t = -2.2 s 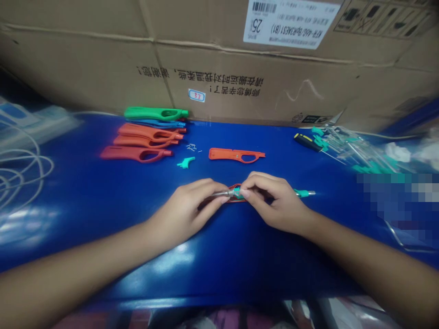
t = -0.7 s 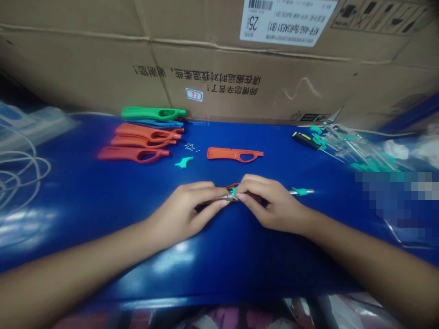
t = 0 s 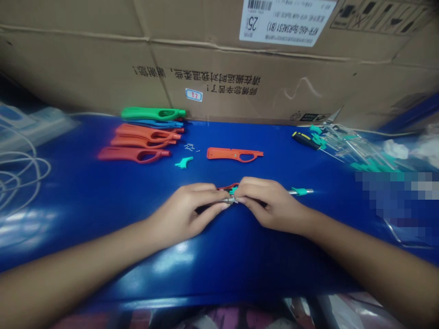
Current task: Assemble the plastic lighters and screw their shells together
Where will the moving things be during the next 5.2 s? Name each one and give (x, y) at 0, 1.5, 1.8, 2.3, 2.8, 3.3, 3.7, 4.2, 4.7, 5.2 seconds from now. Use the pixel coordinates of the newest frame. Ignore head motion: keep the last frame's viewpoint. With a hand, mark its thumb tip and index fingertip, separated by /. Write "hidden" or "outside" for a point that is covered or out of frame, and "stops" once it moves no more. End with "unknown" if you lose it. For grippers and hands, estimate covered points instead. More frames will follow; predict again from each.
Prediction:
left hand: (226, 207)/(236, 202) (225, 201)/(234, 194) (224, 205)/(235, 196) (224, 203)/(233, 196) (223, 199)/(231, 190) (219, 198)/(223, 195) (218, 196)/(222, 194) (217, 196)/(220, 195) (217, 197)/(222, 194) (216, 200)/(223, 192)
right hand: (242, 198)/(239, 207) (243, 193)/(233, 198) (242, 196)/(234, 201) (239, 198)/(234, 198) (237, 199)/(233, 185) (238, 201)/(230, 187) (239, 201)/(231, 187) (239, 212)/(223, 193) (240, 211)/(222, 195) (254, 204)/(254, 199)

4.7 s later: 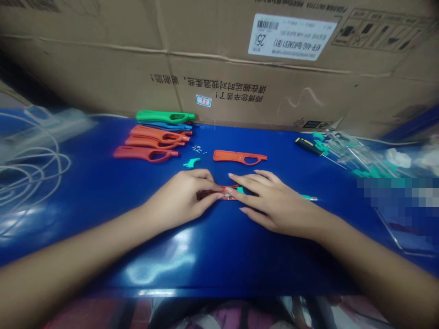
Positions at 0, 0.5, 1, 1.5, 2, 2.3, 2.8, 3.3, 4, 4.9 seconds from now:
orange lighter body with teal trigger and metal nozzle: (231, 194) (237, 193) stops
left hand: (223, 195)/(228, 194) (223, 199)/(229, 192) (223, 200)/(242, 194) (223, 200)/(241, 195) (223, 202)/(242, 194) (224, 201)/(242, 196) (224, 203)/(243, 199) (224, 202)/(242, 197) (223, 204)/(243, 196) (222, 198)/(236, 183)
right hand: (244, 210)/(227, 194) (258, 203)/(258, 199) (254, 199)/(257, 200) (256, 196)/(257, 199) (257, 197)/(256, 200) (257, 195)/(255, 198) (260, 196)/(256, 199) (267, 195)/(259, 197) (266, 195)/(269, 201) (266, 182)/(256, 174)

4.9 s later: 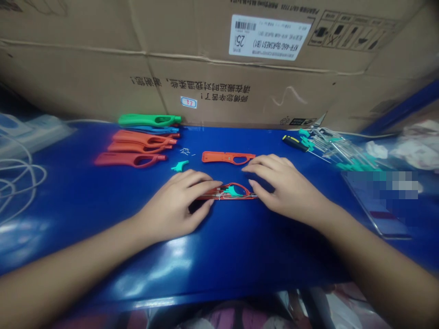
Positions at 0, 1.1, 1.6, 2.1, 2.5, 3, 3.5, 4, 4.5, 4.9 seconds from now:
orange lighter cover shell: (228, 158) (238, 168) (232, 186) (231, 190) (228, 195) (228, 196) (227, 196) (227, 194) (229, 191) (228, 189)
left hand: (211, 200)/(224, 185) (215, 200)/(227, 194) (212, 198)/(222, 187) (215, 203)/(222, 189) (213, 204)/(222, 193) (214, 205)/(222, 195) (214, 207)/(219, 193) stops
right hand: (253, 181)/(244, 174) (257, 175)/(258, 176) (251, 176)/(249, 178) (245, 197)/(237, 182) (241, 205)/(234, 191) (242, 203)/(233, 190) (242, 202)/(230, 186) (241, 201)/(235, 194) (243, 197)/(241, 180) (243, 197)/(245, 186)

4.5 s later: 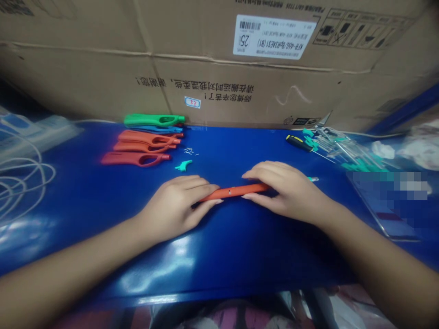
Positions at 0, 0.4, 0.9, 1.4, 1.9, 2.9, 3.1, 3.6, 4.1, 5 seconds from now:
orange lighter body with teal trigger and metal nozzle: (233, 194) (231, 192) (232, 190) (235, 183) (229, 185) (230, 200) (230, 194) (229, 195) (221, 180) (223, 190)
orange lighter cover shell: (233, 190) (231, 189) (232, 187) (235, 180) (229, 183) (230, 198) (230, 193) (229, 194) (221, 179) (221, 190)
left hand: (218, 204)/(222, 193) (216, 202)/(220, 191) (217, 198)/(220, 188) (214, 192)/(220, 182) (214, 174)/(221, 178) (222, 210)/(234, 199) (220, 205)/(228, 197) (218, 203)/(226, 191) (209, 187)/(219, 174) (219, 199)/(219, 198)
right hand: (246, 196)/(244, 179) (246, 196)/(248, 185) (251, 189)/(255, 187) (257, 183)/(258, 181) (244, 191)/(238, 178) (240, 204)/(239, 199) (252, 194)/(249, 190) (248, 196)/(246, 191) (279, 168)/(277, 166) (250, 187)/(246, 183)

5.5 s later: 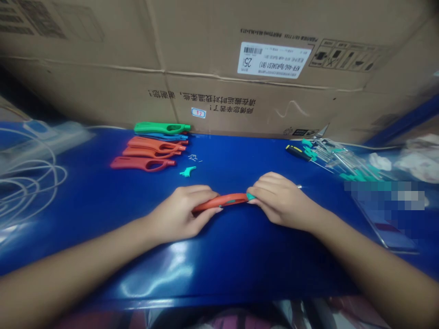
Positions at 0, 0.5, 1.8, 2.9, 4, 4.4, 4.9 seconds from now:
orange lighter body with teal trigger and metal nozzle: (225, 201) (225, 193) (235, 190) (236, 193) (230, 198) (237, 199) (243, 204)
orange lighter cover shell: (224, 201) (224, 194) (235, 192) (236, 195) (230, 199) (237, 200) (243, 205)
black and yellow screwdriver: (303, 155) (303, 155) (303, 155) (299, 160) (216, 161) (239, 153) (265, 169)
tiny silver screw: hidden hidden hidden hidden (186, 167) (203, 162) (231, 189)
left hand: (219, 209)/(225, 204) (219, 201)/(225, 185) (217, 199)/(221, 186) (219, 202)/(222, 191) (217, 208)/(221, 193) (221, 209)/(225, 192) (227, 209)/(230, 190)
right hand: (251, 200)/(248, 199) (255, 191)/(253, 189) (264, 189)/(265, 188) (291, 162)/(291, 153) (231, 163)/(231, 154) (254, 148)/(261, 135) (284, 147)/(281, 156)

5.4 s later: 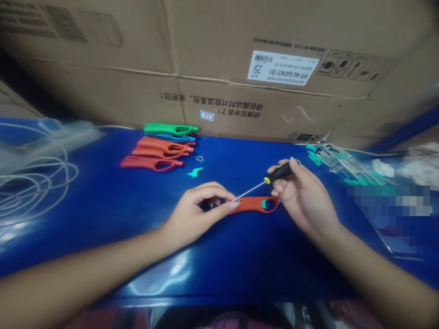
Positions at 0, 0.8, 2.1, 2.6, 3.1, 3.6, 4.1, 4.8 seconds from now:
black and yellow screwdriver: (272, 177) (278, 186) (289, 189) (283, 200) (280, 204) (273, 194) (249, 188) (261, 198)
tiny silver screw: (233, 202) (239, 216) (238, 210) (241, 219) (241, 218) (240, 220) (236, 226) (235, 223)
left hand: (237, 205)/(237, 205) (241, 220)/(240, 221) (230, 217)/(245, 197) (239, 227)/(248, 207) (237, 226)/(249, 208) (237, 226)/(249, 209) stops
right hand: (289, 157)/(283, 165) (295, 167)/(291, 166) (273, 197)/(322, 169) (266, 210)/(313, 180) (262, 214)/(299, 182) (262, 209)/(286, 166) (252, 196)/(244, 150) (264, 200)/(264, 163)

